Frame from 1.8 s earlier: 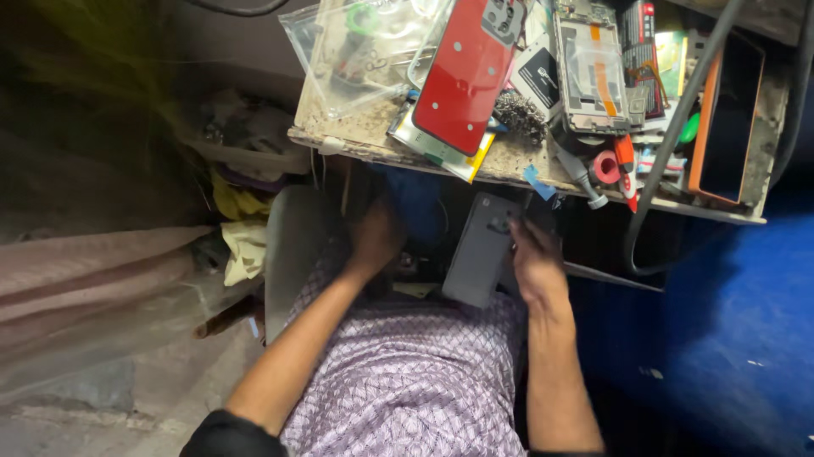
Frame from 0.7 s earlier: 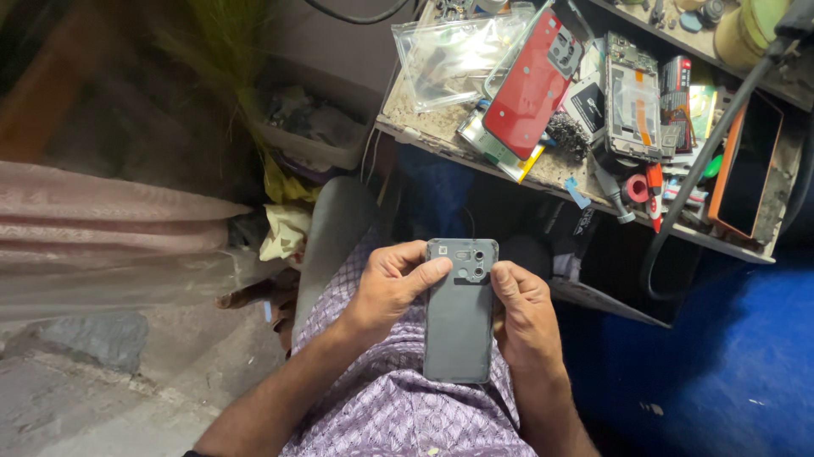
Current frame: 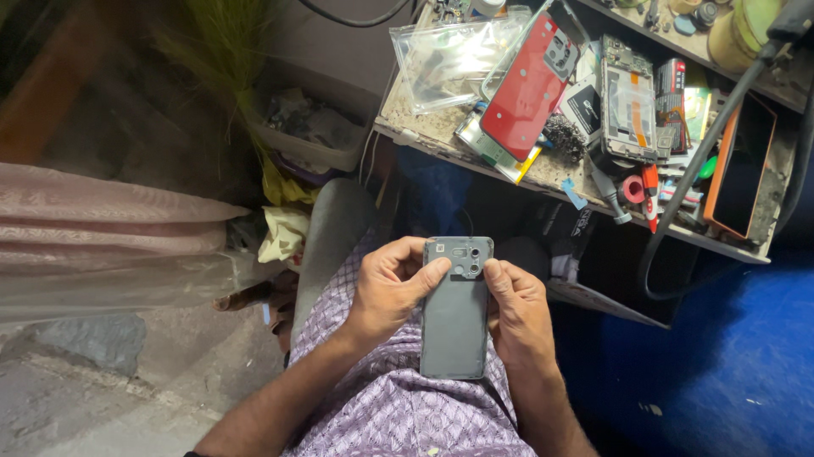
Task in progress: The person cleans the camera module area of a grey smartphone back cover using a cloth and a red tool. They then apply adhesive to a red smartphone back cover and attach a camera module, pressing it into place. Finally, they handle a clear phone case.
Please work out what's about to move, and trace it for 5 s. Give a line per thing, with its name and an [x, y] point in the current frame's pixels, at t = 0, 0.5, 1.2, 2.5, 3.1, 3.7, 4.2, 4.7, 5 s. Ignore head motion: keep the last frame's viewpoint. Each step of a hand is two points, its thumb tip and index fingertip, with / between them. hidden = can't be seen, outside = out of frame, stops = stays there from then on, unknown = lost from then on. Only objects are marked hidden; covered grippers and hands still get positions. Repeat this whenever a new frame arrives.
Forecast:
phone back cover, grey inside and mint green outside: [455, 307] [452, 304] [452, 296] [479, 255] [472, 263] [470, 279] [448, 308] stops
left hand: [443, 264]/[448, 255] [457, 270]/[453, 255] [451, 267]/[446, 257] [433, 296]/[425, 292] [431, 296]/[426, 296] [438, 296]/[428, 291] [455, 278]/[437, 270] [455, 271]/[441, 263] [457, 273]/[444, 262]
right hand: [493, 265]/[474, 274] [472, 269]/[471, 260] [468, 270]/[480, 255] [459, 299]/[477, 302] [460, 301]/[478, 308] [461, 305]/[481, 315] [464, 289]/[480, 292] [464, 285]/[479, 290] [467, 281]/[481, 285]

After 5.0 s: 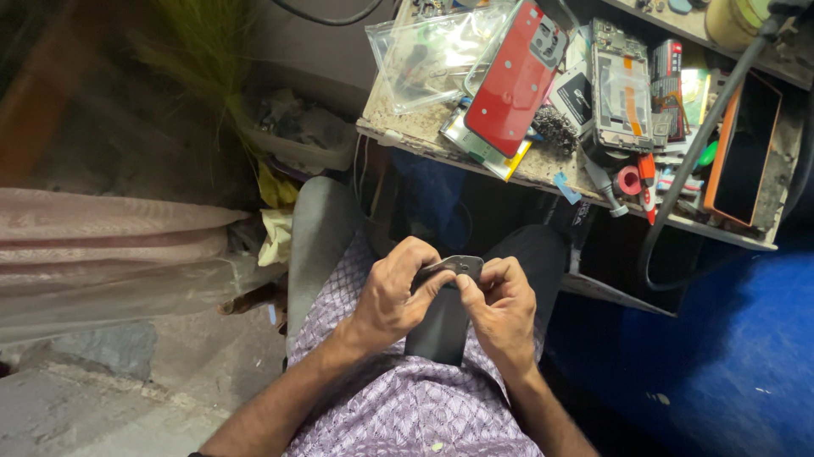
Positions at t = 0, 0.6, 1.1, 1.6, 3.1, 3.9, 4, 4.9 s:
phone back cover, grey inside and mint green outside: [441, 312] [437, 308] [437, 300] [434, 298] [444, 281] [433, 302] stops
right hand: [463, 280]/[478, 283] [459, 273]/[475, 279] [457, 273]/[472, 260] [448, 277]/[463, 269] [456, 279]/[469, 271] [453, 272]/[467, 260] stops

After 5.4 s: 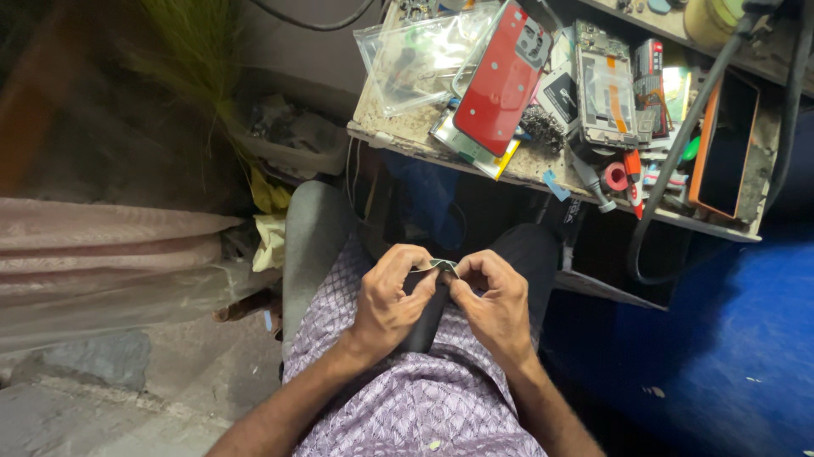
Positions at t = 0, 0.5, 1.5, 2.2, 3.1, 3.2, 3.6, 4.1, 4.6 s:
phone back cover, grey inside and mint green outside: [429, 308] [430, 307] [437, 299] [436, 297] [448, 246] [447, 247] [447, 247] [448, 298] [450, 300]
left hand: [433, 271]/[425, 262] [432, 266]/[423, 261] [431, 266]/[420, 263] [432, 266]/[419, 263] [425, 294]/[422, 295] [425, 293]/[423, 296] [425, 293]/[423, 297] [435, 274]/[434, 257] [432, 266]/[438, 259]
right hand: [450, 277]/[457, 273] [449, 273]/[457, 262] [441, 273]/[456, 268] [443, 273]/[455, 268] [462, 279]/[474, 287] [460, 280]/[474, 288] [461, 281]/[473, 289] [461, 273]/[471, 257] [463, 268]/[467, 254]

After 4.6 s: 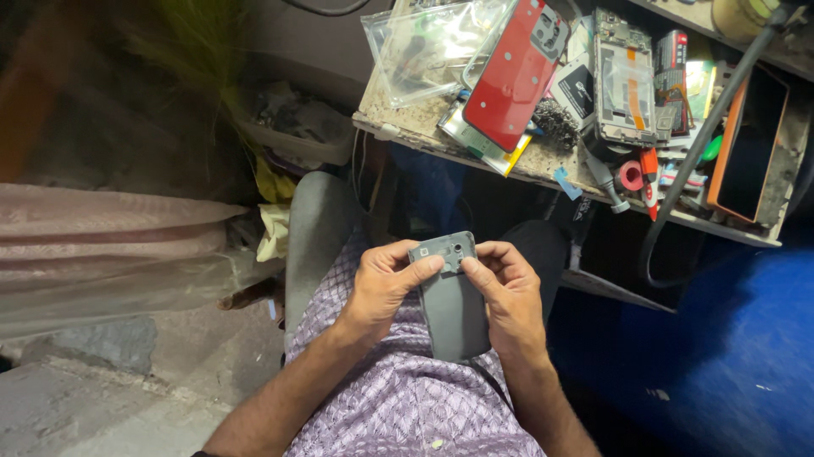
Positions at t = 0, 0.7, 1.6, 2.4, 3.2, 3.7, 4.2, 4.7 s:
phone back cover, grey inside and mint green outside: [454, 297] [428, 297] [432, 293] [442, 298] [441, 302] stops
red-orange utility knife: [649, 161] [649, 161] [791, 128] [516, 288] [498, 314] [477, 324] [490, 314] [481, 325]
left hand: [436, 263]/[442, 255] [417, 259]/[423, 249] [421, 254]/[429, 249] [427, 262]/[436, 253] [428, 264]/[432, 258] stops
right hand: [468, 265]/[472, 251] [608, 203]/[629, 192] outside [547, 265]/[526, 275] [479, 294]/[473, 270] [465, 297]/[457, 275] [469, 294]/[462, 271] [466, 301]/[463, 279]

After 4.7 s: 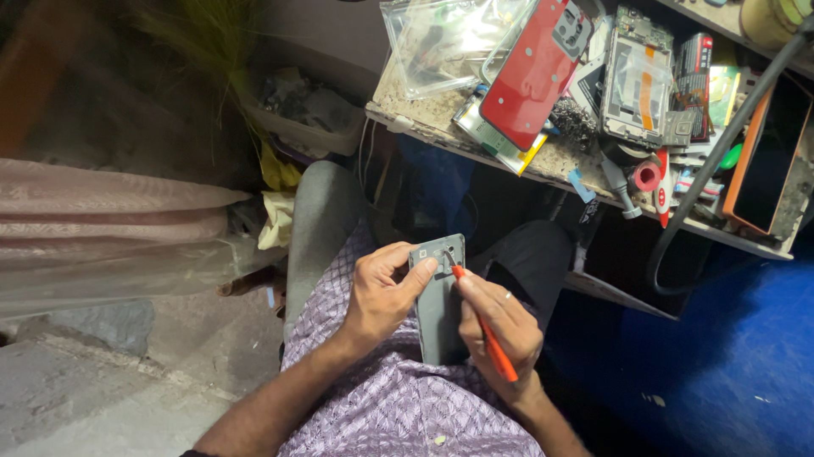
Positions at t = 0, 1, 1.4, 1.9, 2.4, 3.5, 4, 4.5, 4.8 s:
red-orange utility knife: [487, 325] [480, 327] [509, 305] [501, 314] [492, 314] [472, 321] [501, 305] [517, 298] [519, 292]
right hand: [471, 299]/[469, 278] [465, 300]/[465, 278] [492, 292]/[481, 268] [482, 296]/[477, 267] [474, 292]/[467, 265] [459, 293]/[456, 274] [483, 293]/[472, 269] [493, 288]/[479, 265] [491, 283]/[480, 265]

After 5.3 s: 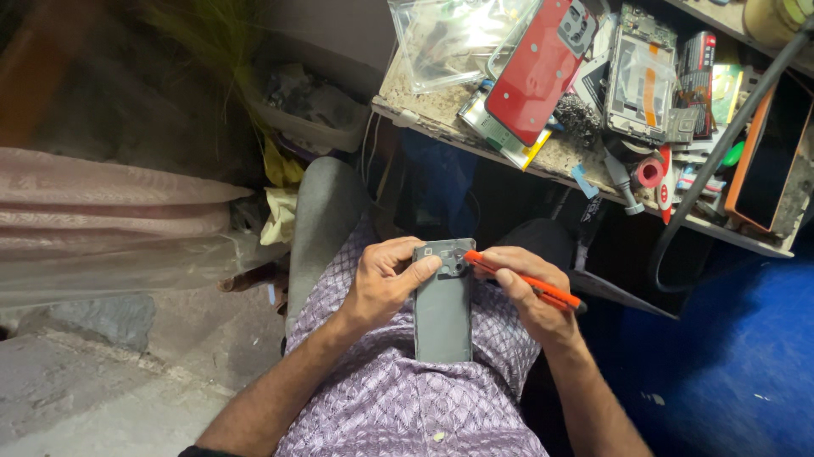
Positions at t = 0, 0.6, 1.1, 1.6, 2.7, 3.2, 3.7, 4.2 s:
red-orange utility knife: [524, 281] [519, 287] [542, 301] [520, 297] [494, 302] [484, 309] [511, 291] [524, 275]
left hand: [436, 261]/[442, 266] [438, 264]/[446, 262] [432, 258]/[443, 251] [432, 257]/[443, 249] [435, 257]/[443, 252] [433, 259]/[437, 253] [436, 266]/[441, 267] [440, 269]/[443, 277]
right hand: [502, 276]/[487, 258] [500, 281]/[485, 262] [551, 293]/[518, 265] [531, 298]/[505, 265] [489, 307]/[483, 279] [478, 304]/[473, 281] [515, 298]/[497, 273] [533, 275]/[507, 260]

